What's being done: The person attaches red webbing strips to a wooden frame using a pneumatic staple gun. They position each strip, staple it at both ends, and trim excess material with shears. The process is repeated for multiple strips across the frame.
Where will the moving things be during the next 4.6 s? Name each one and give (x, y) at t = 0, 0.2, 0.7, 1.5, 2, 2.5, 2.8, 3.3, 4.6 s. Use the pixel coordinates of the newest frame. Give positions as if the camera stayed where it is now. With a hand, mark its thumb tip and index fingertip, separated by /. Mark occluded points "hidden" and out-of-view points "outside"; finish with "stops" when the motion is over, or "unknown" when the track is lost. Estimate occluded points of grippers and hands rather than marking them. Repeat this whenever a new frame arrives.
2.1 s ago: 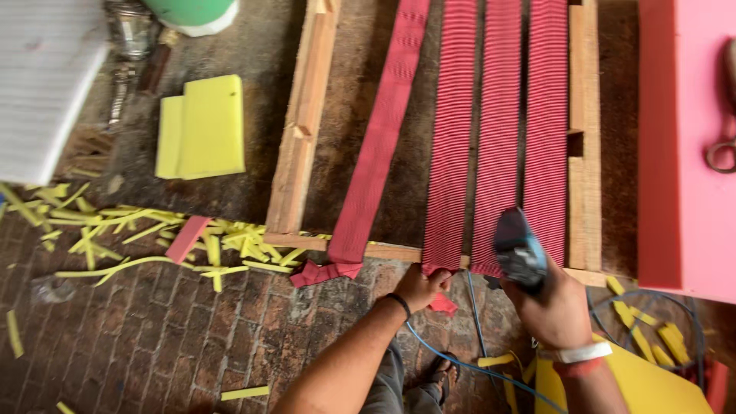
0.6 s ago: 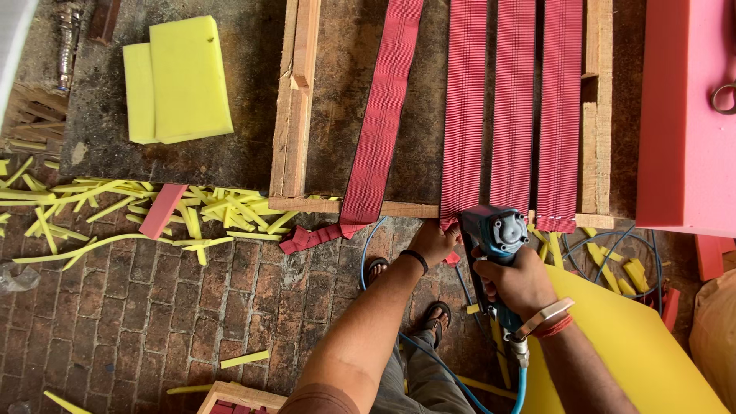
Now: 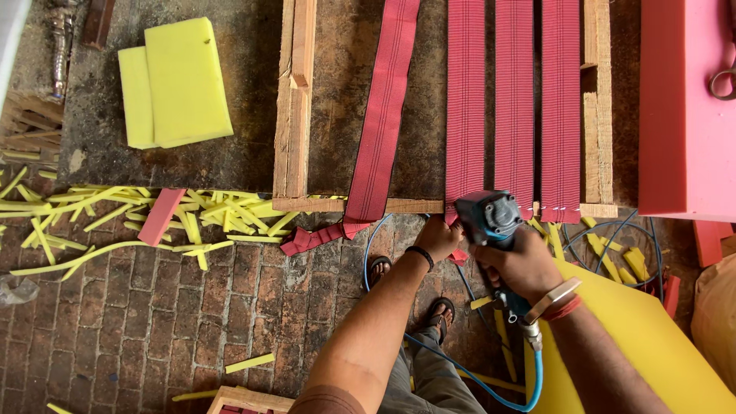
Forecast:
blue pneumatic staple gun: (492, 224) (524, 168) (543, 135) (543, 135) (543, 135) (543, 135) (543, 135) (544, 134) (453, 251)
red webbing strip: (466, 103) (465, 105) (461, 41) stops
red webbing strip: (383, 109) (383, 109) (383, 109) (419, 25) (425, 54) (420, 111) (417, 93) (420, 93) (431, 120)
left hand: (466, 219)/(463, 234) (475, 216)/(477, 233) (394, 110)/(378, 92) (422, 39)/(437, 50) (429, 169)/(437, 191) (420, 214)/(430, 235) (420, 210)/(422, 226) (425, 230)/(426, 233) (440, 247)/(424, 258)
right hand: (477, 249)/(483, 253) (518, 204)/(527, 184) (436, 224)/(454, 148) (427, 208)/(455, 133) (437, 193)/(447, 129) (438, 200)/(448, 132) (439, 204)/(452, 134) (509, 169)/(554, 130) (440, 274)/(459, 282)

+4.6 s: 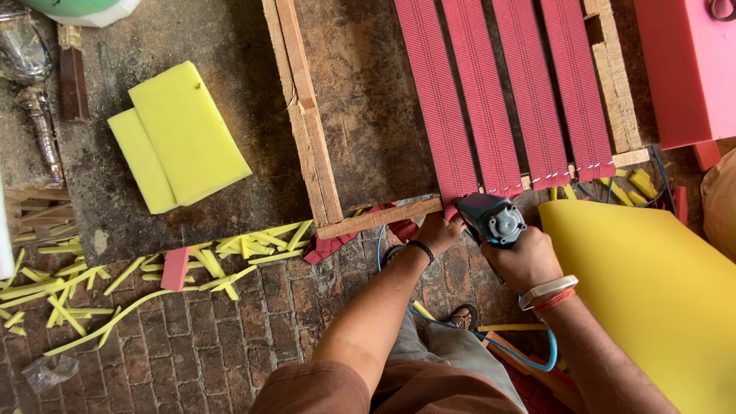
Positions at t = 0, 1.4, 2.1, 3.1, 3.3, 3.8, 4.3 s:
blue pneumatic staple gun: (495, 223) (543, 53) (536, 51) stops
large metal shears: outside outside outside (516, 165) (516, 162) (500, 172) (508, 171)
red webbing strip: (437, 98) outside (387, 58) (394, 73) (394, 73) (394, 73) (392, 58)
left hand: (470, 219)/(455, 233) (485, 153)/(448, 127) (448, 199)/(412, 199) (454, 195)/(439, 198) (453, 192)/(434, 195) (450, 192)/(434, 195) (409, 193)/(385, 195)
right hand: (485, 247)/(503, 249) (544, 76)/(546, 45) (679, 2)/(678, 9) (549, 180)/(563, 167) (554, 175)/(560, 163) (527, 183)/(531, 176) (558, 178)/(565, 169)

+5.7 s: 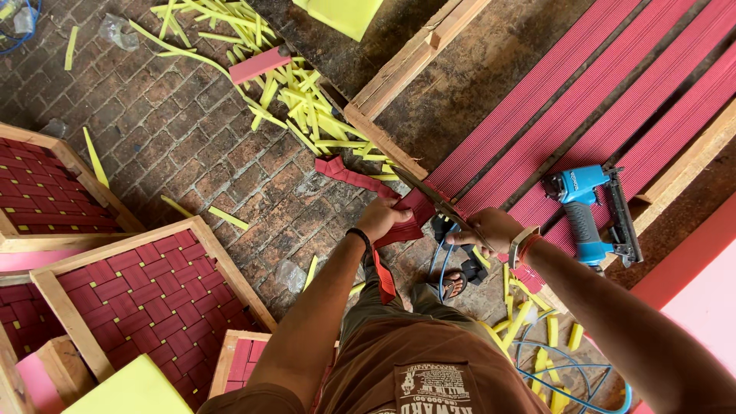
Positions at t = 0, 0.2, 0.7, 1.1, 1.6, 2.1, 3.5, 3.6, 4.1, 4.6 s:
blue pneumatic staple gun: (590, 209) (590, 209) (590, 209) (590, 209) (590, 209) (590, 209) (590, 209) (590, 209) (590, 209) (578, 243)
large metal shears: (439, 204) (459, 191) (531, 157) (513, 179) stops
red webbing strip: (527, 101) (591, 79) stops
red webbing strip: hidden (381, 191) (330, 101) (340, 51) (319, 44) (378, 48) (531, 55) (527, 58) (501, 91) (501, 99)
short red webbing offcut: (383, 267) (373, 258) (348, 139) (362, 112) outside outside stops
left hand: (410, 214)/(406, 216) (385, 191)/(386, 193) (324, 70)/(333, 70) (339, 23)/(347, 34) (308, 19)/(316, 26) outside (606, 0)/outside (605, 3)/outside (585, 40)/(591, 31) (588, 16)/(585, 19)
right hand: (449, 243)/(463, 249) (466, 230)/(475, 234) (502, 190)/(520, 183) (362, 117)/(375, 97) outside (336, 123)/(339, 118) (617, 9)/outside (609, 17)/outside (599, 36)/(608, 30) (542, 242)/(582, 244)

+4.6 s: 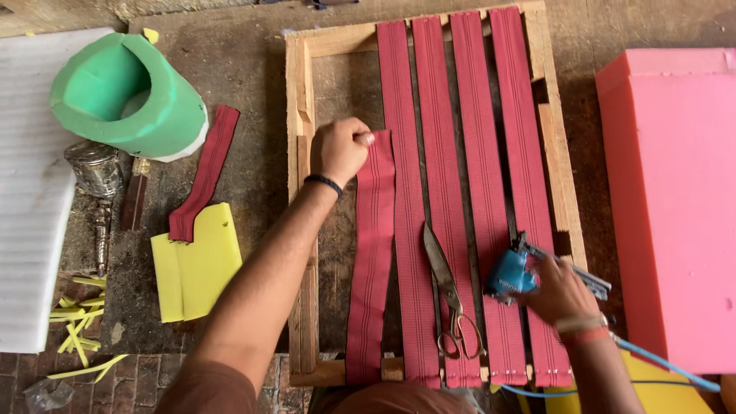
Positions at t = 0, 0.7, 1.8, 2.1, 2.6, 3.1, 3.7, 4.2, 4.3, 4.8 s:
blue pneumatic staple gun: (529, 274) (442, 68) (377, 4) (367, 5) (355, 7) (396, 45) (450, 146) stops
red webbing strip: (373, 253) (359, 141) (370, 138) (370, 138) (370, 145) (370, 145) (369, 194) (367, 231) (367, 228) (373, 253)
left hand: (371, 133)/(371, 136) (359, 16)/(358, 19) (368, 34)/(367, 34) (358, 31)/(359, 32) (335, 22)/(342, 15) (334, 22)/(337, 14) (379, 202)/(389, 204) (379, 217)/(395, 221) (378, 215)/(394, 221) (396, 318)/(406, 338)
right hand: (506, 294)/(532, 264) (441, 104)/(454, 111) (386, 31)/(393, 38) (377, 32)/(383, 39) (363, 36)/(371, 42) (407, 78)/(417, 59) (411, 336)/(424, 291) (401, 345)/(405, 289) (404, 345)/(403, 286) (405, 325)/(409, 280)

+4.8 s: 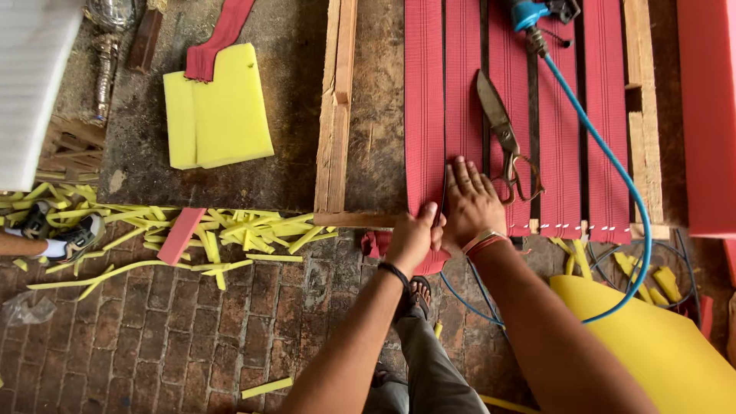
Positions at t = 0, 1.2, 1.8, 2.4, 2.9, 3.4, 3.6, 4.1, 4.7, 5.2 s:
blue pneumatic staple gun: (536, 12) (536, 12) outside (474, 290) (461, 281) (437, 280) (460, 284) (601, 129) (585, 112) (585, 112)
large metal shears: (506, 138) (506, 138) (506, 138) (506, 138) (506, 138) (506, 138) (506, 138) (506, 138) (489, 127) (545, 185)
red webbing strip: (424, 103) (414, 92) (417, 101) (428, 149) (435, 151) (437, 153) (434, 156) (404, 115) (389, 115) (397, 113)
left hand: (434, 201)/(442, 225) (421, 242)/(417, 252) (420, 255)/(416, 266) (435, 265)/(431, 274) (438, 261)/(433, 270) (424, 262)/(426, 265) (436, 264)/(434, 275) (411, 252)/(412, 250) (389, 240)/(388, 236) (390, 234)/(374, 227)
right hand: (441, 214)/(452, 159) (439, 197)/(452, 150) (500, 25)/outside (457, 320)/(465, 327) (444, 307)/(451, 314) (424, 305)/(440, 310) (443, 311)/(456, 307) (572, 166)/(599, 123) (484, 177)/(494, 162) (568, 233)/(567, 230)

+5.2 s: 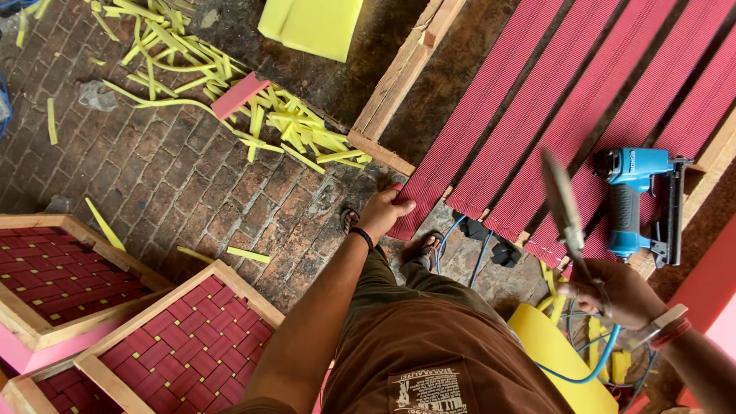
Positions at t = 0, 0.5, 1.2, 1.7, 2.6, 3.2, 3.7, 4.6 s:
large metal shears: (572, 236) (471, 219) (477, 217) (471, 211) (636, 87) (633, 98) (640, 95) (655, 89)
red webbing strip: (483, 98) (491, 91) (499, 80) (497, 79) (544, 24) stops
red webbing strip: hidden hidden hidden hidden (380, 107) outside (521, 1) (492, 43)
left hand: (413, 202)/(404, 188) (417, 203)/(416, 201) (419, 204)/(417, 200) (418, 203)/(416, 201) (383, 48)/(392, 45) outside outside outside
right hand: (562, 286)/(564, 283) (497, 254)/(509, 255) (493, 249)/(504, 252) (490, 242)/(505, 246) (580, 115)/(578, 127) (577, 136)/(595, 137) outside outside

